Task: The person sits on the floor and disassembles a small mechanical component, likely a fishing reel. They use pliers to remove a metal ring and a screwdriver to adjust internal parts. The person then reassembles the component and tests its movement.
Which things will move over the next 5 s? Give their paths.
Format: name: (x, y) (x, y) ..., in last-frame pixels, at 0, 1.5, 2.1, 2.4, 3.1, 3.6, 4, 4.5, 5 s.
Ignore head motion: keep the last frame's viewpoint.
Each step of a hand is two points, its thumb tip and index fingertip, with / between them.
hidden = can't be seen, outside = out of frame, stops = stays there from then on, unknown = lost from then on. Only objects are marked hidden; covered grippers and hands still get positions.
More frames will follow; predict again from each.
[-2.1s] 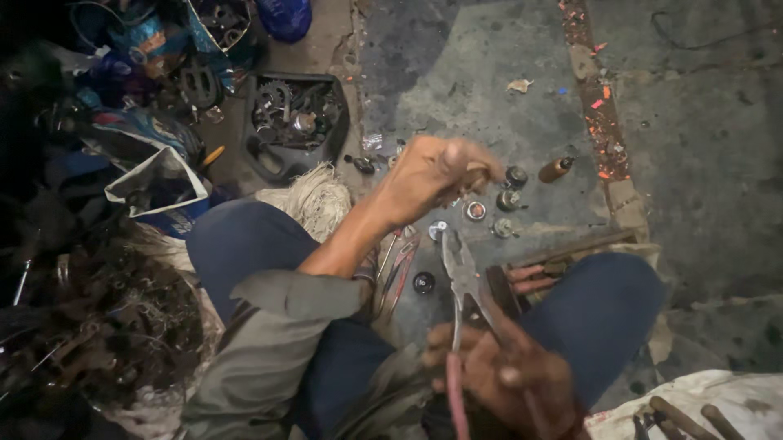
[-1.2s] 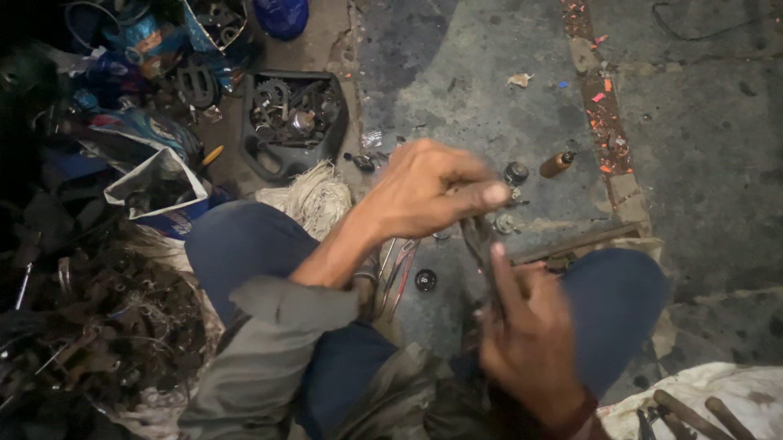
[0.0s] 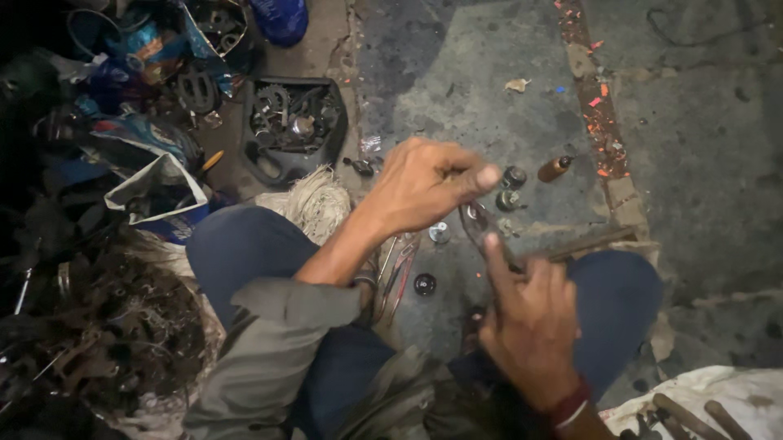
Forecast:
red-handled pliers: (492, 248) (470, 317) (490, 272) (481, 296) (483, 295) (519, 235) (466, 289) (480, 291) (501, 249)
rusty bell base: (458, 178) (456, 165) (470, 171) (479, 185) (484, 200) (468, 164) (471, 176) (477, 194) (455, 170)
left hand: (492, 176)/(486, 181) (414, 106)/(491, 162) (435, 131)/(500, 165) (456, 178)/(506, 194) (463, 204)/(506, 210) (505, 156)/(458, 187) (460, 150)/(492, 176) (453, 199)/(507, 199) (498, 175)/(461, 190)
right hand: (482, 315)/(520, 234) (488, 355)/(472, 276) (489, 386)/(466, 289) (508, 431)/(443, 316) outside/(450, 339) (522, 290)/(550, 235) (506, 378)/(456, 294) (528, 415)/(455, 310) (501, 305)/(520, 242)

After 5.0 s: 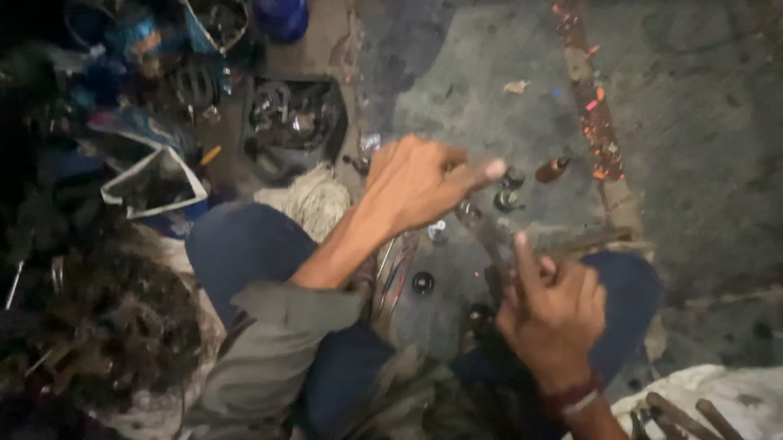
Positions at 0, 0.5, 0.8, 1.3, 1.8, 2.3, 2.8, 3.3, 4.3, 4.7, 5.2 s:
red-handled pliers: (499, 248) (438, 252) (436, 255) (447, 266) stops
rusty bell base: (453, 167) hidden hidden hidden (464, 163) (468, 157) (503, 157) (503, 168) stops
left hand: (497, 173)/(458, 187) (459, 104)/(455, 128) (431, 130)/(464, 156) (449, 136)/(458, 172) (478, 170)/(479, 156) (436, 116)/(484, 158) (497, 169)/(522, 119) (520, 214)/(526, 128) (526, 206)/(523, 139) (532, 208)/(521, 144) (527, 204)/(522, 142)
right hand: (495, 303)/(515, 241) (449, 262)/(446, 241) (445, 271)/(437, 241) (461, 202)/(456, 198) (484, 180)/(474, 176) (494, 161)/(498, 168) (537, 146)/(524, 135) (533, 159)/(536, 150) (530, 153)/(540, 156) (531, 156)/(544, 163) (535, 166)/(527, 155)

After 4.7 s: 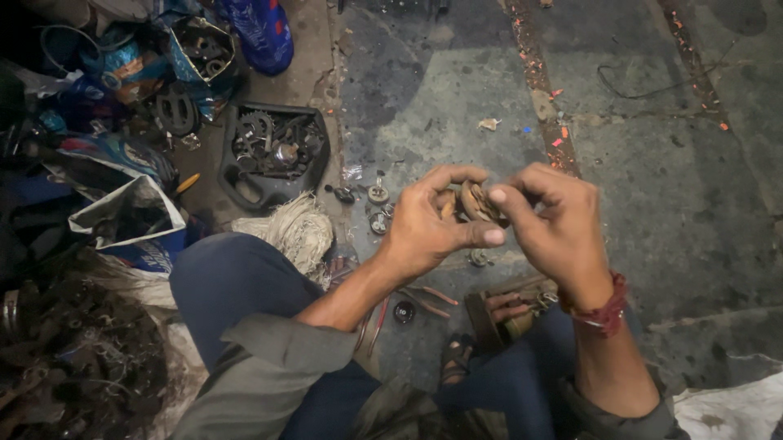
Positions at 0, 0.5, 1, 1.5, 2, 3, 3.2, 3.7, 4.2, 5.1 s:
rusty bell base: (477, 203) (472, 201) (472, 204) (476, 200) (481, 212) (481, 200) (476, 226) (465, 214) (446, 226) (416, 211)
rusty bell lever: (486, 203) (482, 202) (481, 203) (484, 203) (489, 216) (493, 204) (489, 210) (542, 172) (509, 180) (491, 209)
left hand: (499, 234)/(486, 179) (494, 231)/(486, 177) (497, 238)/(488, 177) (480, 232)/(479, 167) (492, 249)/(493, 177) (484, 207)/(491, 187) (468, 185)/(498, 212) (449, 182)/(477, 189) (436, 168)/(467, 200) (411, 176)/(419, 171)
right hand: (496, 189)/(506, 195) (499, 198)/(492, 188) (499, 189)/(502, 195) (592, 167)/(578, 163) (500, 224)/(499, 210) (508, 218)/(503, 207) (504, 222)/(496, 209) (556, 184)/(543, 185) (522, 193)/(513, 197) (488, 217)/(483, 222)

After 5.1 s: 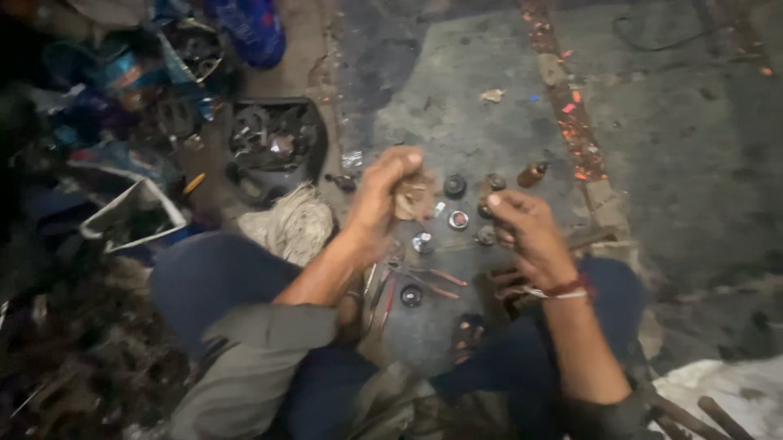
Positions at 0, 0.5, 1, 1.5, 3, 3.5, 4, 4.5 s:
rusty bell base: (412, 199) hidden hidden hidden (339, 239) stops
rusty bell lever: (492, 191) hidden hidden hidden hidden hidden (503, 212) (508, 214)
black bell base with white gear: (422, 242) (422, 242) (422, 242) (422, 242) (422, 245) (431, 249) (478, 209) (499, 211)
left hand: (405, 164)/(414, 158) (338, 194)/(328, 190) (352, 236)/(342, 227) (386, 250)/(371, 235) (422, 267)/(410, 245) (429, 259)/(421, 253) (465, 229)/(471, 204) (490, 236)/(503, 199)
right hand: (489, 200)/(485, 205) (482, 218)/(483, 216) (497, 219)/(493, 221) (503, 211)/(502, 214) (541, 206)/(542, 208) (533, 207)/(534, 207) (508, 220)/(505, 221) (515, 222)/(511, 228)

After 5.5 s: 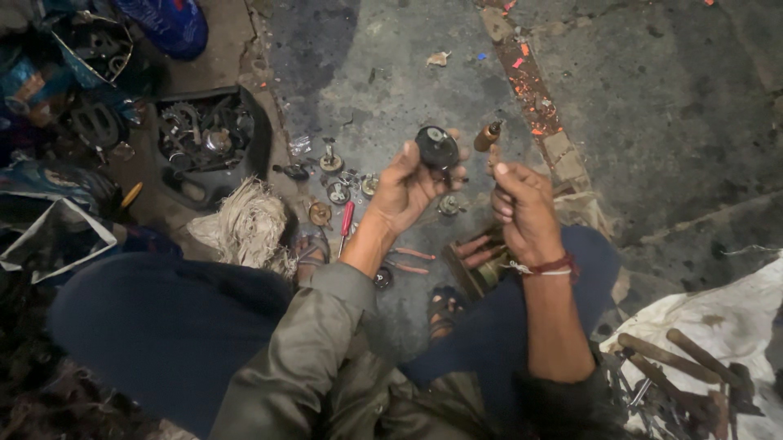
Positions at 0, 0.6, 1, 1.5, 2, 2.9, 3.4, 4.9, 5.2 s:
rusty bell lever: (494, 159) (485, 161) (414, 194) hidden hidden hidden hidden hidden hidden
black bell base with white gear: (437, 147) (410, 136) (401, 156) (415, 171) (439, 199) (440, 199) (412, 181) (395, 215) (395, 215)
dark bell base with rusty mechanism: (295, 172) (295, 172) (295, 172) (295, 172) (295, 172) (295, 172) (295, 172) (309, 112) (371, 121)
left hand: (407, 143)/(451, 134) (371, 136)/(429, 125) (363, 157)/(423, 147) (379, 166)/(431, 162) (421, 184)/(446, 184) (424, 186)/(448, 195) (324, 177)/(322, 166) (308, 121)/(318, 118) (368, 135)/(379, 139)
right hand: (501, 168)/(493, 174) (494, 171)/(482, 177) (420, 213)/(427, 200) (456, 186)/(461, 172) (446, 184)/(460, 191) (439, 182)/(461, 195) (409, 171)/(426, 173) (401, 187)/(406, 181) (432, 150)/(434, 136)

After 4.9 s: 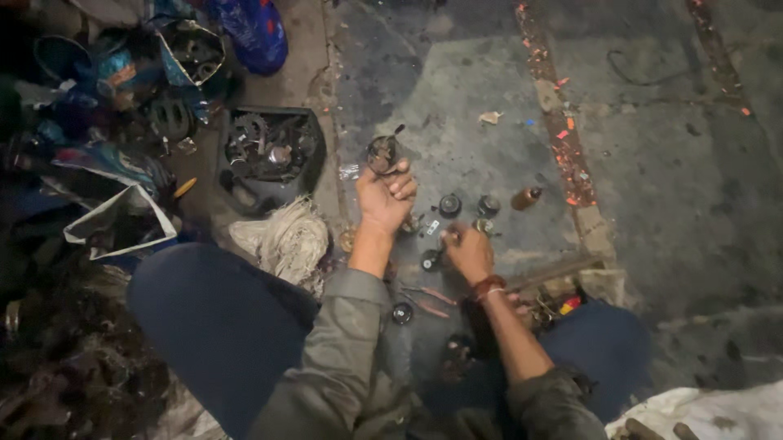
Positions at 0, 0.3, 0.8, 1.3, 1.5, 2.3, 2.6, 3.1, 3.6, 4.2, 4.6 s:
black bell base with white gear: (431, 260) (431, 260) (431, 260) (431, 260) (431, 260) (431, 260) (431, 260) (427, 258) (426, 257) (445, 198) (429, 222)
dark bell base with rusty mechanism: (383, 154) (441, 173) (500, 214) (475, 203) (468, 202) (314, 181) (330, 181) (331, 187) (336, 194) (354, 209) (354, 209)
left hand: (380, 162)/(390, 161) (434, 185)/(444, 190) (479, 211)/(502, 224) (463, 206)/(468, 224) (458, 202)/(459, 221) (302, 165)/(314, 170) (320, 166)/(332, 173) (317, 169)/(333, 179) (323, 177)/(333, 185) (397, 190)/(409, 198) (406, 197)/(437, 189)
right hand: (445, 234)/(449, 229) (496, 209)/(497, 197) (526, 210)/(523, 204) (503, 219)/(505, 221) (491, 216)/(494, 221) (377, 217)/(376, 222) (460, 202)/(459, 203) (433, 258)/(443, 252) (421, 264)/(438, 254) (428, 213)/(454, 203) (437, 236)/(458, 221)

